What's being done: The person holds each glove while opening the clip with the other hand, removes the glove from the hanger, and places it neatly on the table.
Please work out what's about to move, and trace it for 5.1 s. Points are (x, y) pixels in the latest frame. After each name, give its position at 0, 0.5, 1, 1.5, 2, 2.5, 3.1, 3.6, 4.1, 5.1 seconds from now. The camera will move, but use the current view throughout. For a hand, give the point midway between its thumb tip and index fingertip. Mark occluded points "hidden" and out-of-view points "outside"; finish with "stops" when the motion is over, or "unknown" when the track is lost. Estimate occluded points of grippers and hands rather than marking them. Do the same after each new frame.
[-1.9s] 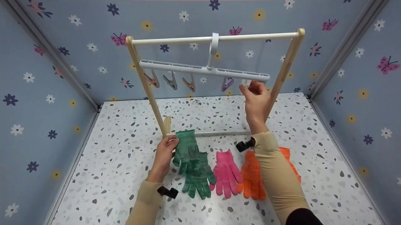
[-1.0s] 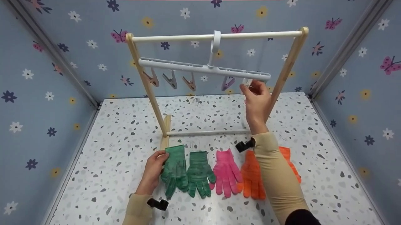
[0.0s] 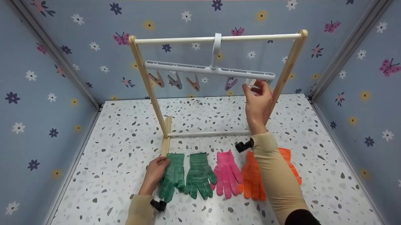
green glove: (174, 175) (174, 176) (175, 177) (174, 177) (173, 177) (163, 168) stops
pink glove: hidden hidden hidden hidden (249, 104) (249, 104) (249, 104) (249, 104) (247, 95) (241, 94)
left hand: (164, 156) (166, 155) (166, 156) (164, 155) (161, 154) (161, 147) (190, 131) (211, 116) (226, 96) (235, 78)
right hand: (244, 80) (246, 78) (246, 78) (245, 79) (246, 80) (252, 83) (256, 82) (258, 79) (254, 74) (249, 66)

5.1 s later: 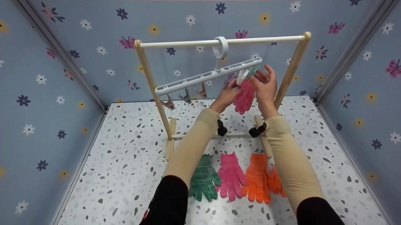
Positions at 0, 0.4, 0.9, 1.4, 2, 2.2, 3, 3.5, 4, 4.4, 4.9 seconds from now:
pink glove: (245, 96) (245, 101) (248, 104) (249, 108) (251, 109) (250, 112) (246, 116) (241, 119) (229, 126) (213, 132) (195, 139)
left hand: (238, 81) (241, 84) (242, 90) (246, 93) (247, 95) (246, 97) (238, 105) (232, 109) (220, 115) (203, 121) (184, 129)
right hand: (253, 69) (254, 72) (255, 75) (257, 79) (259, 80) (258, 80) (259, 81) (262, 80) (263, 80) (265, 80) (269, 80)

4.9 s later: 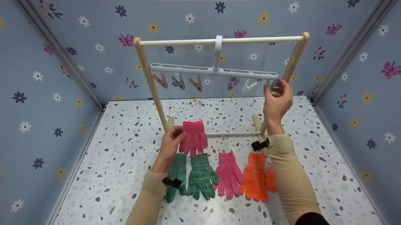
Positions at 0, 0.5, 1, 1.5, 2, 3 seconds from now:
pink glove: (194, 137) (174, 141) (159, 148) (154, 153) (149, 159) hidden
left hand: (182, 127) (162, 132) (147, 138) (141, 142) (136, 150) unknown

